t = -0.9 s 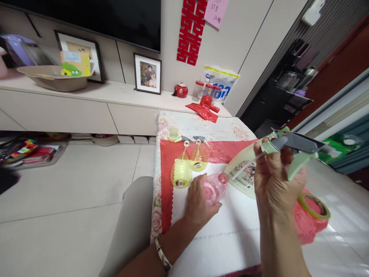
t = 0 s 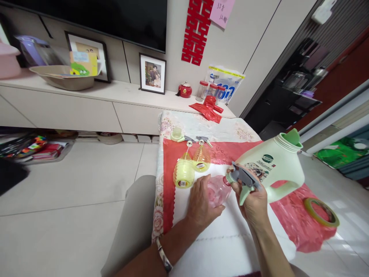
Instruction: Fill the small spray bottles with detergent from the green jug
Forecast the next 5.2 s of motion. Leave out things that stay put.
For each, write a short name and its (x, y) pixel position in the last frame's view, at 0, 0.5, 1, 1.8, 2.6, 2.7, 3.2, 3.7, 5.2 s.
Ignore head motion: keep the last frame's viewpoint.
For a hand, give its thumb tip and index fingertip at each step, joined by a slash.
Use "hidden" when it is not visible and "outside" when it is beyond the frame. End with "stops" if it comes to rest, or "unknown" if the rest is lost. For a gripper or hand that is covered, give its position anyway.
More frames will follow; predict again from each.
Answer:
pink spray bottle: (217, 191) (217, 191) (217, 192) (217, 191) (216, 191) (216, 191) (215, 191) (216, 191) (239, 225)
grey and green spray head: (243, 178) (239, 180) (232, 179) (234, 171) (237, 173) (237, 173) (236, 174) (237, 173) (272, 196)
left hand: (218, 205)/(210, 176) (218, 205)/(210, 176) (219, 206)/(211, 177) (219, 206)/(210, 177) (219, 206)/(210, 177) (219, 206)/(210, 177) (219, 205)/(210, 177) (219, 204)/(210, 177) (236, 243)/(238, 203)
right hand: (229, 185)/(238, 167) (226, 185)/(236, 164) (230, 185)/(249, 161) (232, 185)/(253, 162) (231, 183)/(255, 164) (232, 183)/(255, 164) (230, 184)/(256, 167) (230, 185)/(255, 171) (264, 219)/(245, 202)

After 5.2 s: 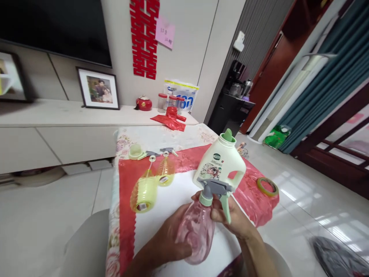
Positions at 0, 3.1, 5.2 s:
pink spray bottle: (195, 231) (251, 169) hidden
grey and green spray head: (216, 192) (255, 156) (255, 156)
yellow ribbed spray bottle: (166, 172) hidden (183, 196)
green detergent jug: (220, 164) (220, 164) (242, 188)
right hand: (212, 215)/(200, 204) (252, 184)/(256, 182) (262, 179)/(257, 170)

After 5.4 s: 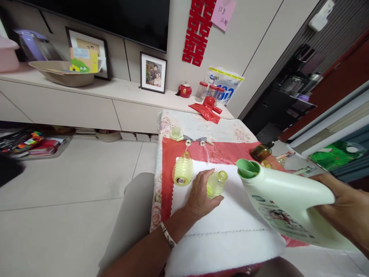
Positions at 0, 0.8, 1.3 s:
right hand: (314, 199)/(305, 186) (312, 204)/(293, 184) (315, 202)/(295, 183)

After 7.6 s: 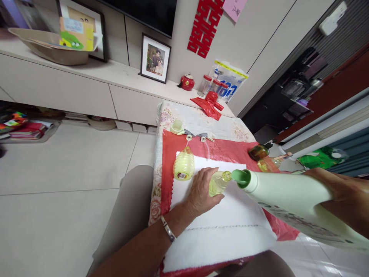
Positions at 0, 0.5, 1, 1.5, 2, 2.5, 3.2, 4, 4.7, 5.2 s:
yellow ribbed spray bottle: (219, 183) (218, 183) (218, 183) (217, 182) (213, 178) (212, 177) (214, 181) stops
green detergent jug: hidden (294, 204) (295, 204) (290, 200) (271, 170) (263, 169) (271, 173) stops
grey and cream spray head: (204, 137) (204, 137) (204, 137) (204, 137) (204, 137) (204, 137) (204, 137) (203, 137) (203, 137) (263, 108)

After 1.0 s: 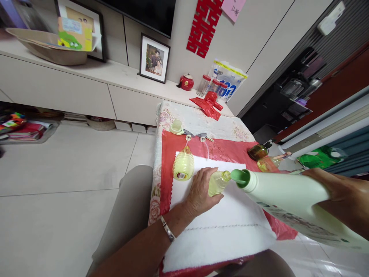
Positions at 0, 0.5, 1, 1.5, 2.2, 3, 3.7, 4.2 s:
yellow ribbed spray bottle: (218, 183) (217, 181) (212, 178) (211, 177) (213, 181) stops
green detergent jug: (294, 203) (289, 200) (270, 170) (262, 169) (271, 172) stops
grey and cream spray head: (204, 137) (204, 137) (204, 137) (204, 137) (204, 137) (202, 136) (202, 137) (262, 108)
left hand: (218, 195)/(218, 169) (218, 194)/(215, 168) (219, 192)/(210, 165) (219, 183)/(206, 162) (219, 196)/(210, 167) (214, 197)/(210, 170) (214, 197)/(210, 170) (216, 194)/(210, 169)
right hand: (322, 200)/(306, 182) (310, 193)/(301, 179) (283, 172)/(286, 171) (273, 176)/(276, 175) (286, 196)/(298, 186) (204, 138)/(207, 138) (201, 136)/(203, 136) (258, 115)/(253, 119)

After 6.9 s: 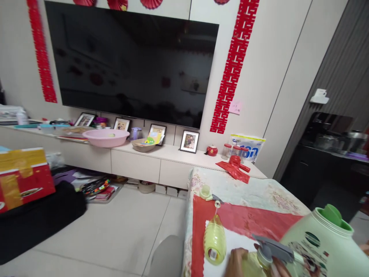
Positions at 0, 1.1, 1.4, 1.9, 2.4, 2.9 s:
yellow ribbed spray bottle: hidden (251, 274) (251, 274) (249, 275) outside outside
grey and cream spray head: hidden (259, 243) (262, 244) (262, 244) (263, 246) (271, 254)

